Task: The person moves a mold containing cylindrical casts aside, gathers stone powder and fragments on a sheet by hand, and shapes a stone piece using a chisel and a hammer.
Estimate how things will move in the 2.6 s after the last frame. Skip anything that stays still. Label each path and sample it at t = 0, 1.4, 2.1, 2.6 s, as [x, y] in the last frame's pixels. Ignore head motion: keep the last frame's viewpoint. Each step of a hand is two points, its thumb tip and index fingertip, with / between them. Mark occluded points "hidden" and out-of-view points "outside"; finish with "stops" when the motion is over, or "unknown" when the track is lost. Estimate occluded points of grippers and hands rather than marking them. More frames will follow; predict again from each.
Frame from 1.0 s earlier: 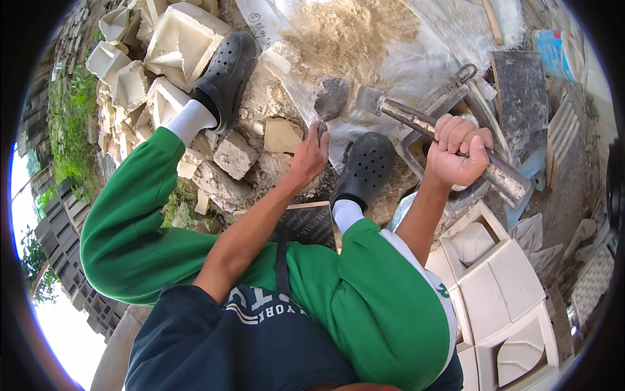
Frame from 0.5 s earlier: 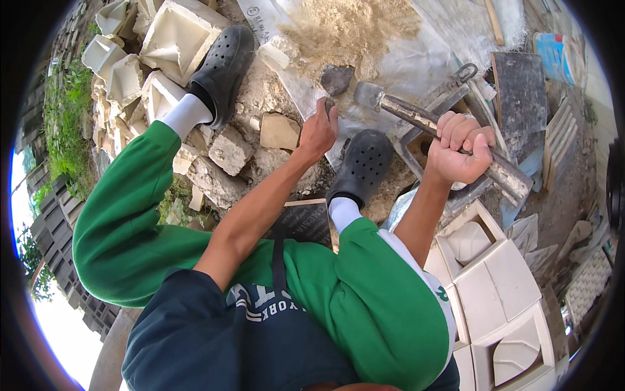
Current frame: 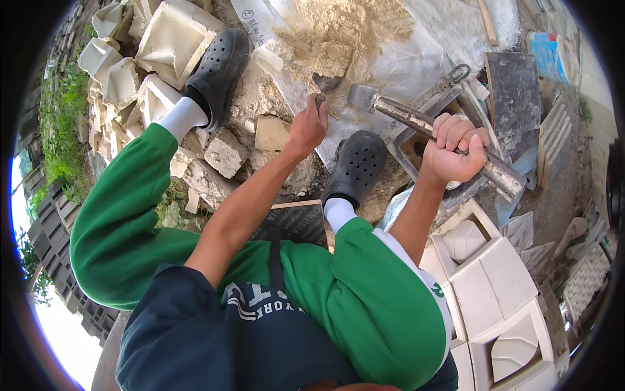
small metal trowel: [324, 86] [316, 108] [320, 124] [323, 124]
long steel chisel bar with flat blade: [433, 130] [359, 106] [359, 110] [341, 118]
left hand: [326, 105]/[316, 96] [318, 126]/[304, 128] [318, 143]/[310, 133] [318, 145]/[313, 128]
right hand: [476, 136]/[465, 149] [362, 93]/[363, 104] [356, 88]/[367, 110] [326, 99]/[321, 108]

